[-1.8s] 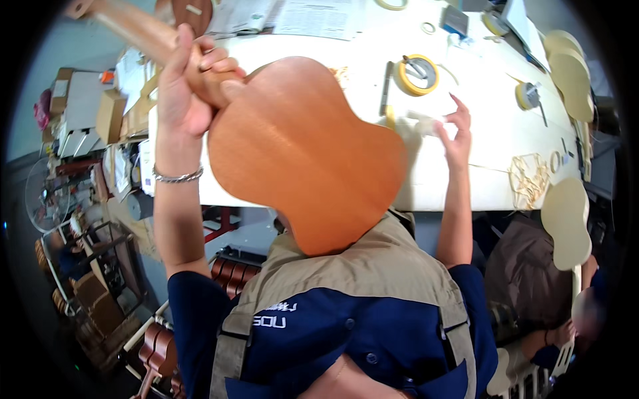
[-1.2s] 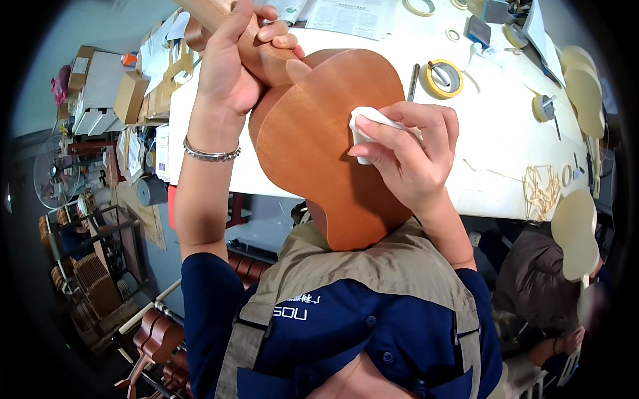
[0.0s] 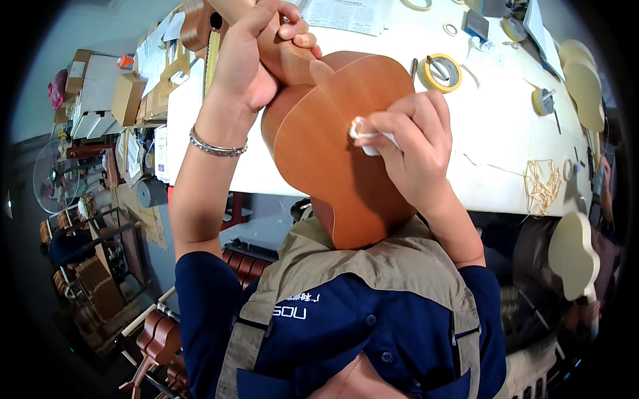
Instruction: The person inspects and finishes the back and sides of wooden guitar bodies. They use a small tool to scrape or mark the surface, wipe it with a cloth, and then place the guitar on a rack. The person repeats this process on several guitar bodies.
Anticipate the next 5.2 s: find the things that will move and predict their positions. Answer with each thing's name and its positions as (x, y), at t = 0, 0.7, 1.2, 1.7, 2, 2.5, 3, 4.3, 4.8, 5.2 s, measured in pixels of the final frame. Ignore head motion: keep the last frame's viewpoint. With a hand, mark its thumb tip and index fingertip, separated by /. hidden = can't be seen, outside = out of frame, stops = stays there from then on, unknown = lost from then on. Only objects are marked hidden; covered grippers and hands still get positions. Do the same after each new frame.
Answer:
wooden ukulele: (324, 118) (327, 124) (323, 122) (311, 125) (299, 117) (302, 116) (299, 123) (271, 122) (275, 116) (269, 130)
white cloth: (364, 134) (369, 146) (379, 162) (337, 130) (319, 130) (337, 153) (319, 102) (447, 112) stops
left hand: outside/(285, 16) outside/(288, 20) outside/(278, 20) (250, 6)/(270, 30) (241, 19)/(260, 39) (231, 24)/(250, 45) (229, 24)/(249, 45) (166, 147)/(191, 140) (178, 149)/(202, 146) (160, 161)/(186, 150)
right hand: (364, 135)/(374, 126) (365, 138)/(378, 133) (375, 154)/(386, 143) (346, 128)/(349, 126) (324, 128)/(327, 124) (340, 163)/(342, 159) (317, 95)/(316, 91) (365, 117)/(363, 89) (303, 203)/(279, 133) (420, 116)/(396, 109)

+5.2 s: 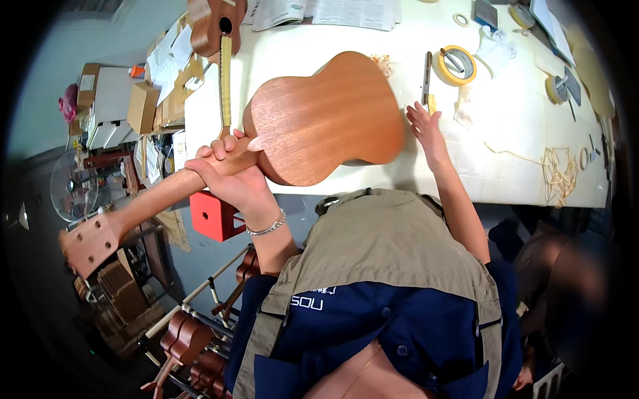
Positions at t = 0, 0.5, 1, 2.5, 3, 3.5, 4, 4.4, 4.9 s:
wooden ukulele: (292, 132) (300, 137) (309, 135) (348, 143) (359, 134) (367, 119) (339, 136) (322, 148) (233, 296)
left hand: (183, 167)/(209, 155) (193, 167)/(215, 150) (207, 152)/(230, 130) (283, 155)/(278, 126) (295, 154)/(285, 127) (212, 155)/(222, 103) (193, 176)/(207, 126) (194, 216)/(203, 162) (201, 282)/(184, 278)
right hand: (439, 110)/(414, 104) (460, 115)/(419, 112) (450, 117)/(418, 113) (436, 138)/(435, 119) (439, 134)/(434, 118) (441, 130)/(431, 117) (430, 133)/(410, 132) (403, 138)/(387, 155) (362, 152)/(362, 179)

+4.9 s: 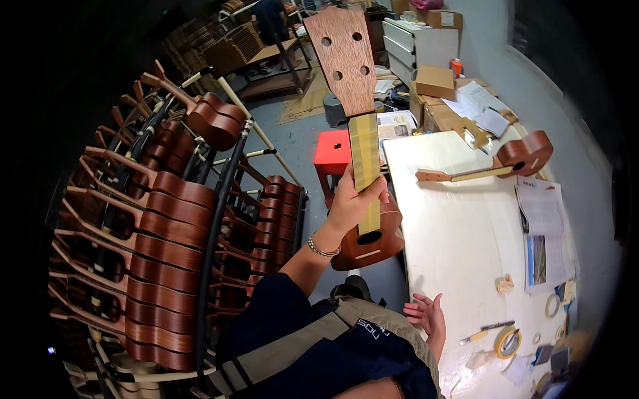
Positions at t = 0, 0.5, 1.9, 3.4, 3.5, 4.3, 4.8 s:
wooden ukulele: (367, 211) (279, 189) (169, 164) hidden hidden (179, 164) (179, 164)
brown touch-up marker: (497, 325) (497, 325) (497, 325) (497, 325) (497, 325) (404, 238) (325, 172)
brown marker cap: (509, 323) hidden hidden hidden hidden hidden (318, 183)
left hand: (383, 182)/(380, 163) (259, 132)/(246, 121) (133, 147)/(116, 145) unknown
right hand: (443, 293)/(414, 297) (421, 245)/(401, 251) (374, 208)/(368, 216) (375, 236)/(372, 242) (387, 228)/(383, 236) (514, 316)/(516, 315) (326, 163)/(324, 175)

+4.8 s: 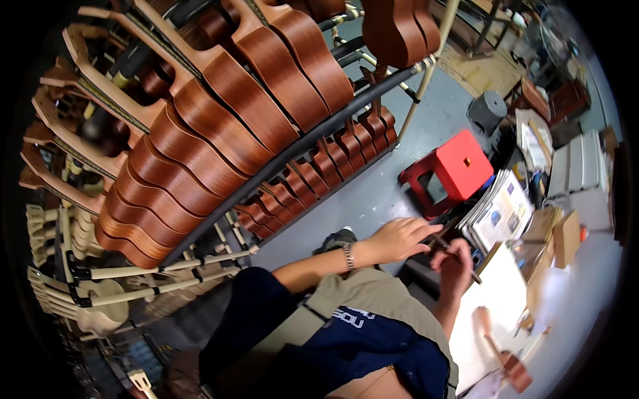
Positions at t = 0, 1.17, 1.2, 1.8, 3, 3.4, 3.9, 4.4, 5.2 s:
brown touch-up marker: (457, 259) (394, 28) (393, 34) (363, 69) (358, 85) (359, 86) stops
brown marker cap: (437, 239) (344, 171) (348, 173) (379, 179) (375, 188) stops
left hand: (425, 249)/(431, 230) (351, 169)/(341, 182) (354, 171)/(344, 182) (385, 179)/(379, 183) (380, 187)/(375, 194) unknown
right hand: (467, 250)/(452, 252) (392, 89)/(382, 84) (387, 92)/(378, 87) (365, 101)/(365, 93) stops

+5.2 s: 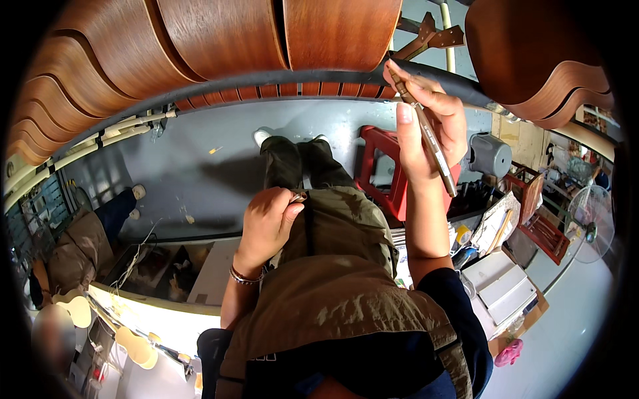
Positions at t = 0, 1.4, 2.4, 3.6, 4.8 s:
brown touch-up marker: (424, 130) (445, 105) (439, 114) (439, 116) (434, 157)
right hand: (389, 101)/(407, 87) (406, 66)/(423, 51) (400, 78)/(417, 64) (398, 81)/(417, 68) (404, 124)/(420, 110)

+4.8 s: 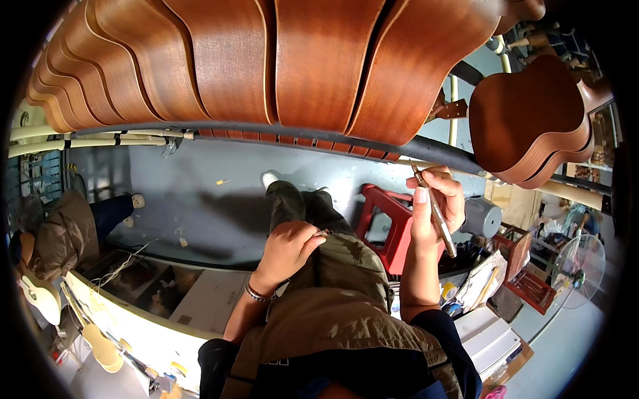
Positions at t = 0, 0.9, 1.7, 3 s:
brown touch-up marker: (434, 211) (458, 275) (460, 272) (421, 220)
brown marker cap: hidden (367, 237) (438, 269) (305, 252)
left hand: (322, 239)/(314, 234) (363, 243)/(364, 227) (433, 282)/(433, 265) (304, 259)/(291, 254)
right hand: (415, 186)/(428, 177) (488, 261)/(442, 263) (483, 253)/(459, 265) (408, 204)/(414, 187)

